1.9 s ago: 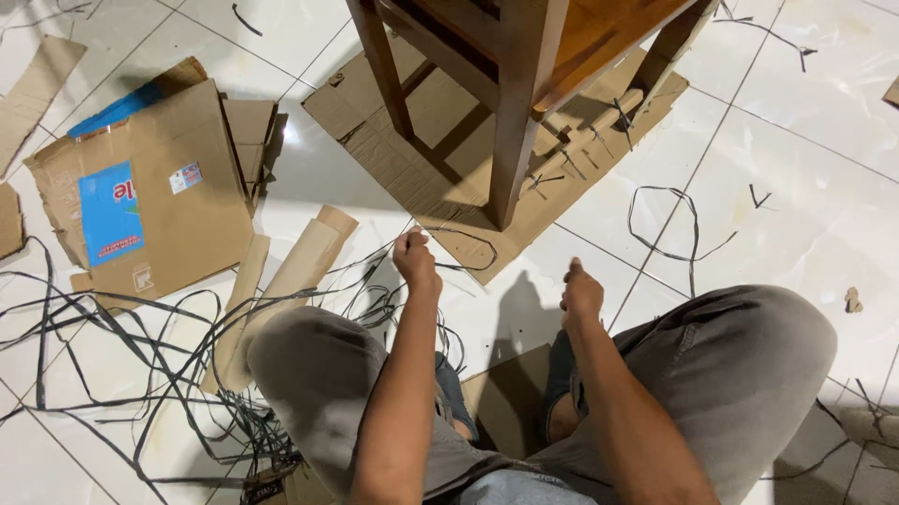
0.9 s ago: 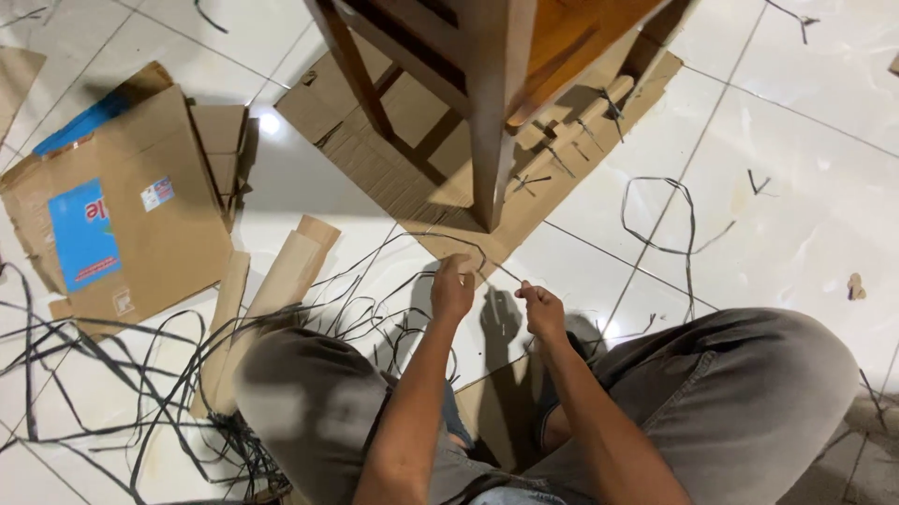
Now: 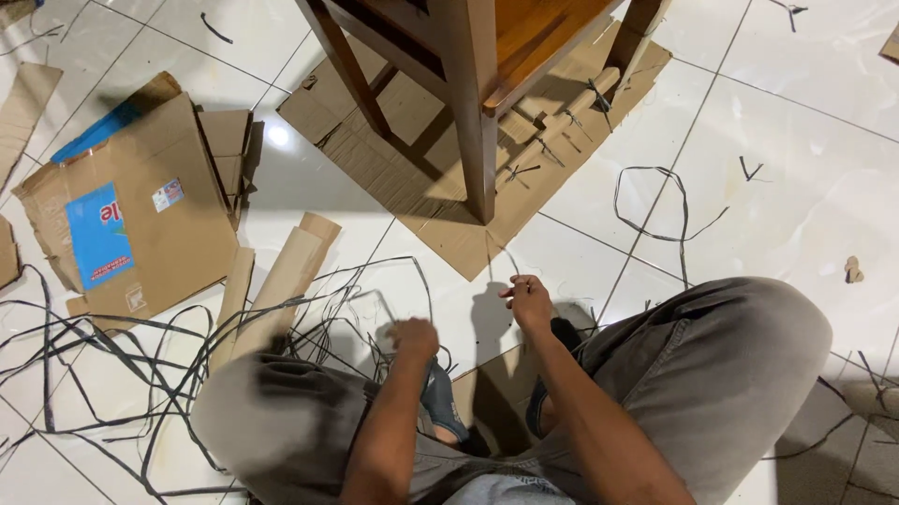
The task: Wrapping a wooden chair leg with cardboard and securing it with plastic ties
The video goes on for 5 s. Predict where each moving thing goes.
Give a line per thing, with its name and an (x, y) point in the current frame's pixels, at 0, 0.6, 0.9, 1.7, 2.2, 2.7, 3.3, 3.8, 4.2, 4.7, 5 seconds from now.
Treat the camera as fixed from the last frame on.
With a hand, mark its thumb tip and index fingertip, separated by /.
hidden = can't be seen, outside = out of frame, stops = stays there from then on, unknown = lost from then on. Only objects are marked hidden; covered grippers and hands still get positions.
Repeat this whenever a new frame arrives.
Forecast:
curved plain cardboard piece: (281, 290) (281, 290) (281, 290) (281, 290) (281, 290) (281, 290) (279, 306) (284, 320) (294, 332) (307, 255) (361, 206)
cardboard strip with red and blue print: (320, 230) (320, 230) (320, 230) (320, 230) (320, 230) (320, 230) (326, 223) (365, 253) (342, 268) (359, 305) (359, 305)
short black plastic tie: (503, 252) (524, 268) (539, 259) (459, 289) (455, 293) (457, 293) (456, 293) (457, 289) (454, 293) (456, 292) (465, 240)
left hand: (425, 339)/(421, 336) (528, 275)/(531, 276) (547, 271)/(549, 275) (461, 297)/(462, 295) (429, 288)/(423, 295) (335, 267)/(315, 247) (328, 290)/(303, 269) (334, 298)/(326, 281) (340, 293)/(336, 295) (293, 231)/(314, 237) (353, 175)/(374, 178)
right hand: (519, 281)/(509, 280) (528, 286)/(519, 295) (551, 303)/(542, 311) (457, 327)/(461, 325) (460, 316)/(460, 330) (466, 326)/(464, 332) (466, 322)/(466, 329) (462, 314)/(462, 317) (454, 310)/(454, 317) (452, 297)/(451, 307) (457, 246)/(458, 251)

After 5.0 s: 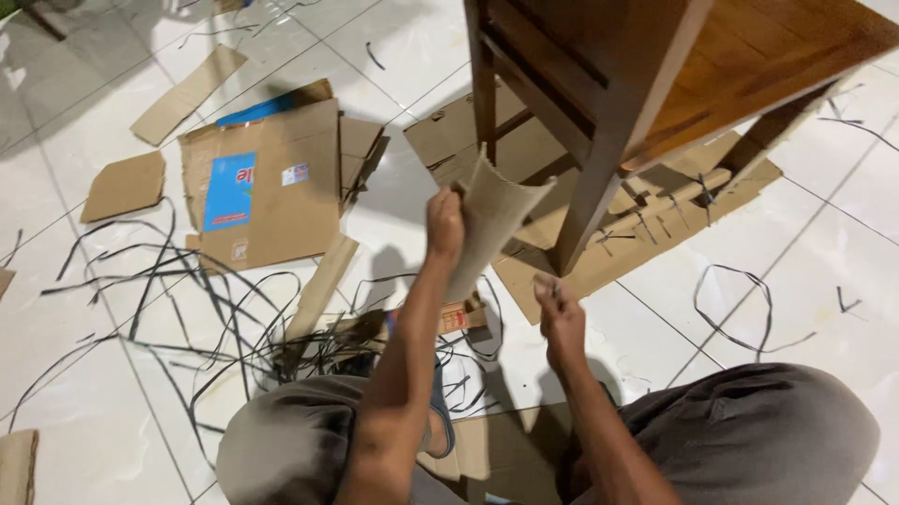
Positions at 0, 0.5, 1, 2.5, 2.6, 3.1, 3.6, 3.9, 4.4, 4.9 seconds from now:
curved plain cardboard piece: (489, 227) (588, 225) (592, 214) (588, 212) (587, 214) (593, 214) (593, 212) (589, 218) (590, 222) (588, 227)
short black plastic tie: (548, 285) (605, 240) (608, 232) (618, 296) (617, 296) (644, 263) hidden hidden hidden hidden
left hand: (462, 199)/(477, 206) (549, 211)/(539, 209) (555, 203)/(559, 194) (611, 227)/(564, 201) (611, 227)/(563, 204) (624, 226)/(572, 200) (611, 237)/(568, 197) (563, 200)/(569, 202) (578, 191)/(575, 194) (559, 204)/(552, 199)
right hand: (539, 288)/(538, 292) (591, 245)/(601, 236) (589, 238)/(611, 216) (694, 257)/(670, 259) (689, 256)/(666, 259) (660, 253)/(642, 253) (603, 230)/(612, 211) (580, 222)/(599, 217) (586, 226)/(599, 219) (589, 227)/(601, 222)

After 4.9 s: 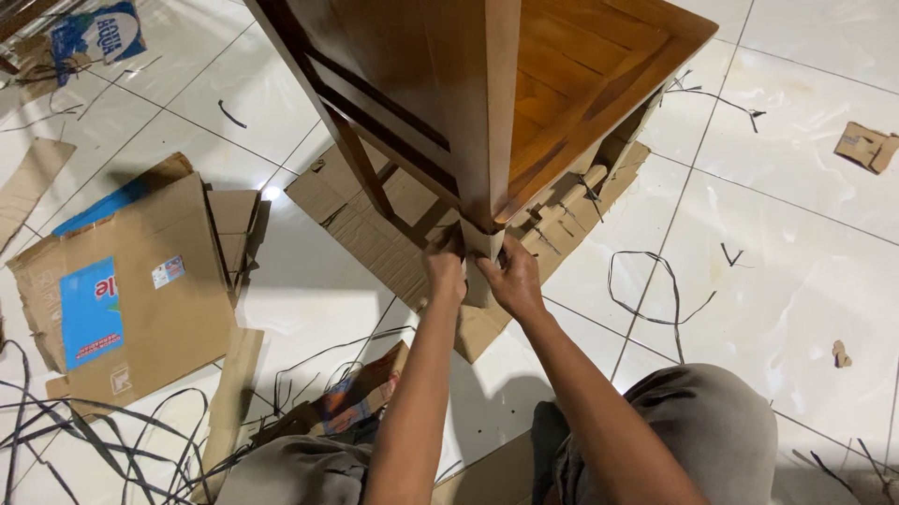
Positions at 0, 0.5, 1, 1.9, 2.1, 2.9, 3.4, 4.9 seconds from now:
short black plastic tie: hidden (473, 256) (481, 254) (490, 271) (486, 264) (482, 265) (475, 255) (473, 250)
left hand: (453, 233)/(447, 228) (459, 252)/(465, 254) (468, 257)/(471, 261) (485, 275)/(485, 271) (484, 275)/(484, 267) (470, 286)/(476, 272) (466, 264)/(469, 256) (472, 255)/(470, 255)
right hand: (478, 261)/(488, 253) (479, 256)/(489, 241) (500, 261)/(496, 248) (507, 278)/(506, 271) (493, 261)/(495, 253) (491, 259)/(487, 260) (487, 258)/(480, 253) (488, 259)/(481, 255)

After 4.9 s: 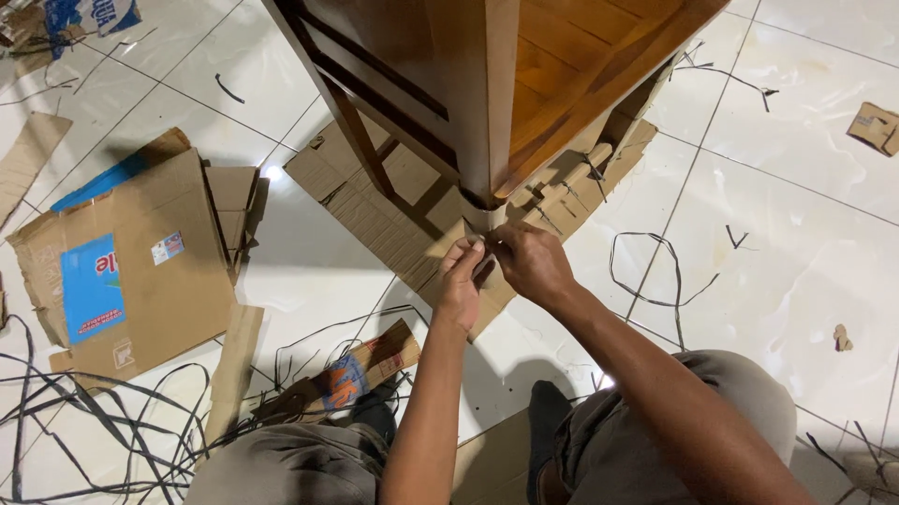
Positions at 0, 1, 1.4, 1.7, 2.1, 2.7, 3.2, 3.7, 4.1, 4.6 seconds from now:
left hand: (482, 244)/(480, 243) (462, 244)/(462, 244) (466, 248)/(470, 250) (481, 265)/(489, 263) (479, 268)/(484, 263) (465, 246)/(469, 241) (494, 254)/(498, 251) (494, 262)/(502, 256) (504, 266)/(508, 259) (492, 272)/(490, 259)
right hand: (498, 247)/(492, 243) (513, 237)/(515, 238) (517, 243)/(513, 243) (521, 249)/(513, 253) (523, 256)/(511, 262) (527, 244)/(510, 246) (508, 268)/(510, 276) (503, 244)/(507, 241) (506, 248)/(506, 250) (498, 250)/(498, 249)

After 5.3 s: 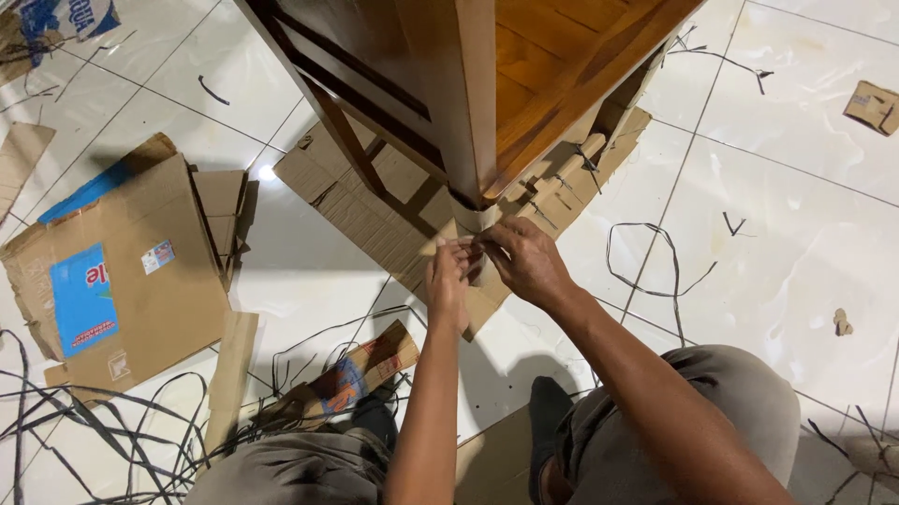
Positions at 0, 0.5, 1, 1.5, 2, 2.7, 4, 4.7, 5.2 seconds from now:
left hand: (444, 230)/(462, 243) (480, 235)/(481, 244) (481, 236)/(482, 244) (476, 238)/(483, 246) (477, 242)/(483, 247) (480, 254)/(480, 242) (464, 240)/(461, 237) (452, 283)/(451, 276) (438, 350)/(432, 344)
right hand: (486, 248)/(484, 243) (491, 246)/(488, 241) (493, 248)/(489, 243) (491, 248)/(492, 242) (492, 250)/(494, 254) (491, 248)/(488, 246) (509, 259)/(509, 261) (494, 307)/(497, 309) (486, 365)/(489, 365)

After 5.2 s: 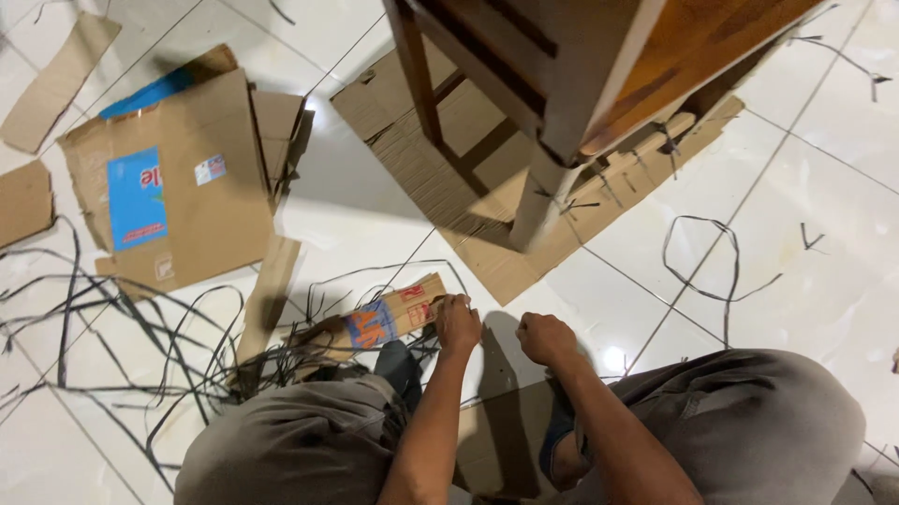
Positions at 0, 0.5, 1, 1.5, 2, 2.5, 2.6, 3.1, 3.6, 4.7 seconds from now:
black plastic tie: hidden hidden hidden hidden (421, 286) (427, 297) (427, 297) (427, 303) (450, 293) (509, 255)
left hand: (474, 311)/(469, 304) (438, 328)/(442, 317) (406, 318)/(408, 314) (422, 315)/(424, 329) (420, 302)/(403, 276) (431, 343)/(430, 334) (428, 336)/(430, 335) (424, 263)/(423, 256) (427, 246)/(425, 241) (466, 307)/(454, 305)
right hand: (525, 333)/(527, 334) (502, 344)/(506, 343) (494, 348)/(497, 348) (489, 351)/(492, 350) (487, 351)/(491, 348) (485, 354)/(487, 350) (483, 356)/(486, 352) (486, 323)/(484, 326) (464, 314)/(458, 314) (549, 241)/(551, 252)

